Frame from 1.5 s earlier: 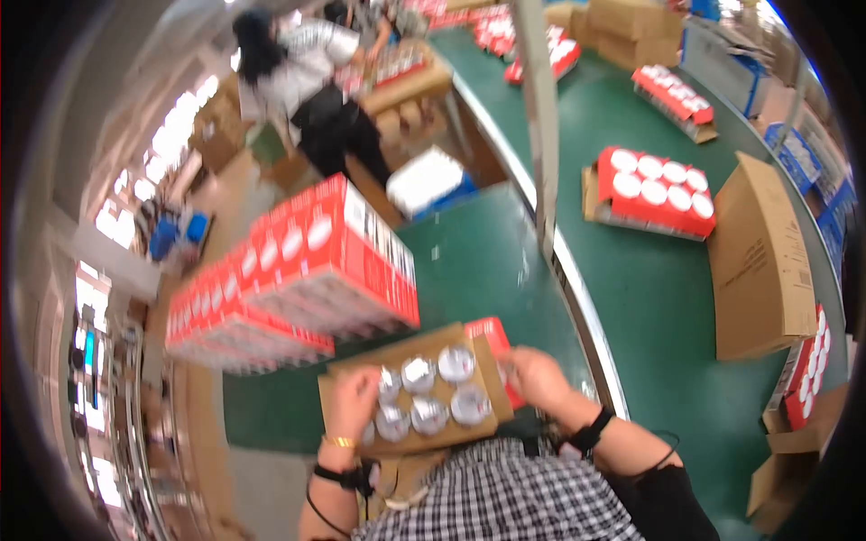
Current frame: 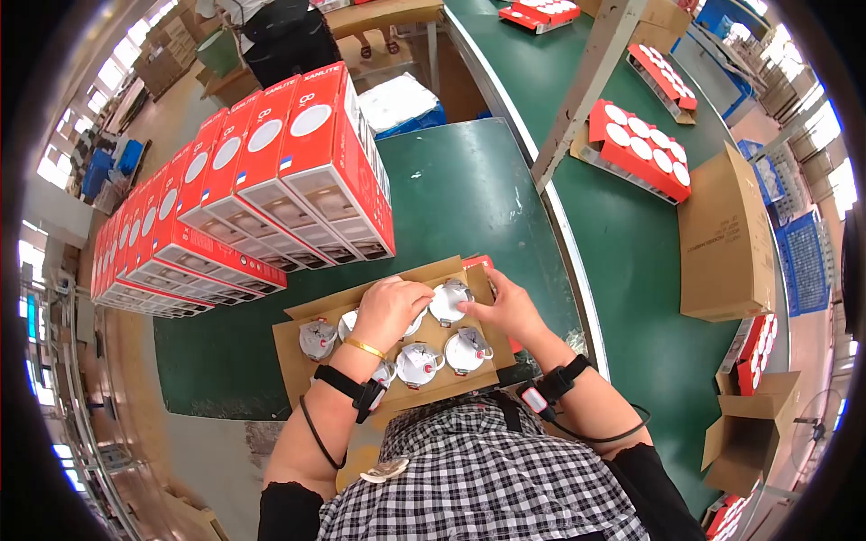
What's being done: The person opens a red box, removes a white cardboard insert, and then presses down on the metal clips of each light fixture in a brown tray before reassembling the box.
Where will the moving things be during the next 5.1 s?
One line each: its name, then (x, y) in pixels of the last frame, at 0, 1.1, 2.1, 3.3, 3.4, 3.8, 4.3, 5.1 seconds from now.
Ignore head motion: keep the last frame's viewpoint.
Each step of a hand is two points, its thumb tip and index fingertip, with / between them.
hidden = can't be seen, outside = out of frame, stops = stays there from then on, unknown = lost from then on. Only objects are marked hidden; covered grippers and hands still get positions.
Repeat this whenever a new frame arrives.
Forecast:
brown cardboard tray of white light fixtures: (395, 338) (399, 336) (385, 351) (369, 379) stops
left hand: (430, 302)/(428, 297) (433, 300)/(430, 296) (274, 393)/(262, 373) (391, 373)/(392, 372) (392, 373)/(392, 371) (392, 373)/(391, 372) (392, 374)/(392, 374) (381, 367)/(381, 364)
right hand: (460, 306)/(484, 270) (458, 310)/(483, 270) (521, 357)/(512, 330) (432, 394)/(414, 372) stops

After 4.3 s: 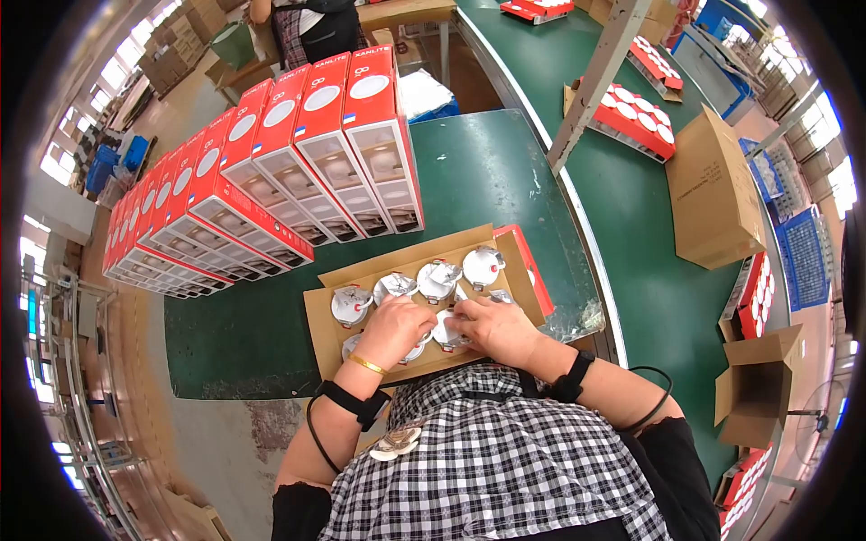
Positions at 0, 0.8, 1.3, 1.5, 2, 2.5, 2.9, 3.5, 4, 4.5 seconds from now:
left hand: (430, 325)/(429, 326) (422, 314)/(422, 311) (433, 331)/(431, 329) (426, 324)/(425, 321) (412, 287)/(410, 287) (421, 285)/(419, 284) (432, 336)/(431, 332) stops
right hand: (469, 345)/(452, 325) (465, 346)/(449, 327) (470, 350)/(454, 330) (470, 349)/(454, 329) (468, 306)/(454, 294) (467, 313)/(451, 296) (478, 350)/(457, 330) stops

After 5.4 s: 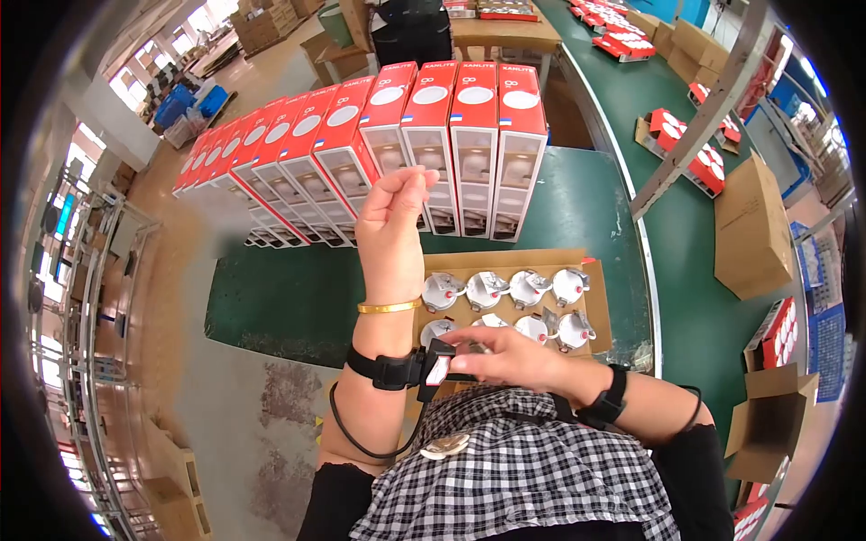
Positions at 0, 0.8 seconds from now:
left hand: (413, 183)/(419, 171) (435, 306)/(436, 300)
right hand: (453, 359)/(443, 349) (533, 360)/(514, 344)

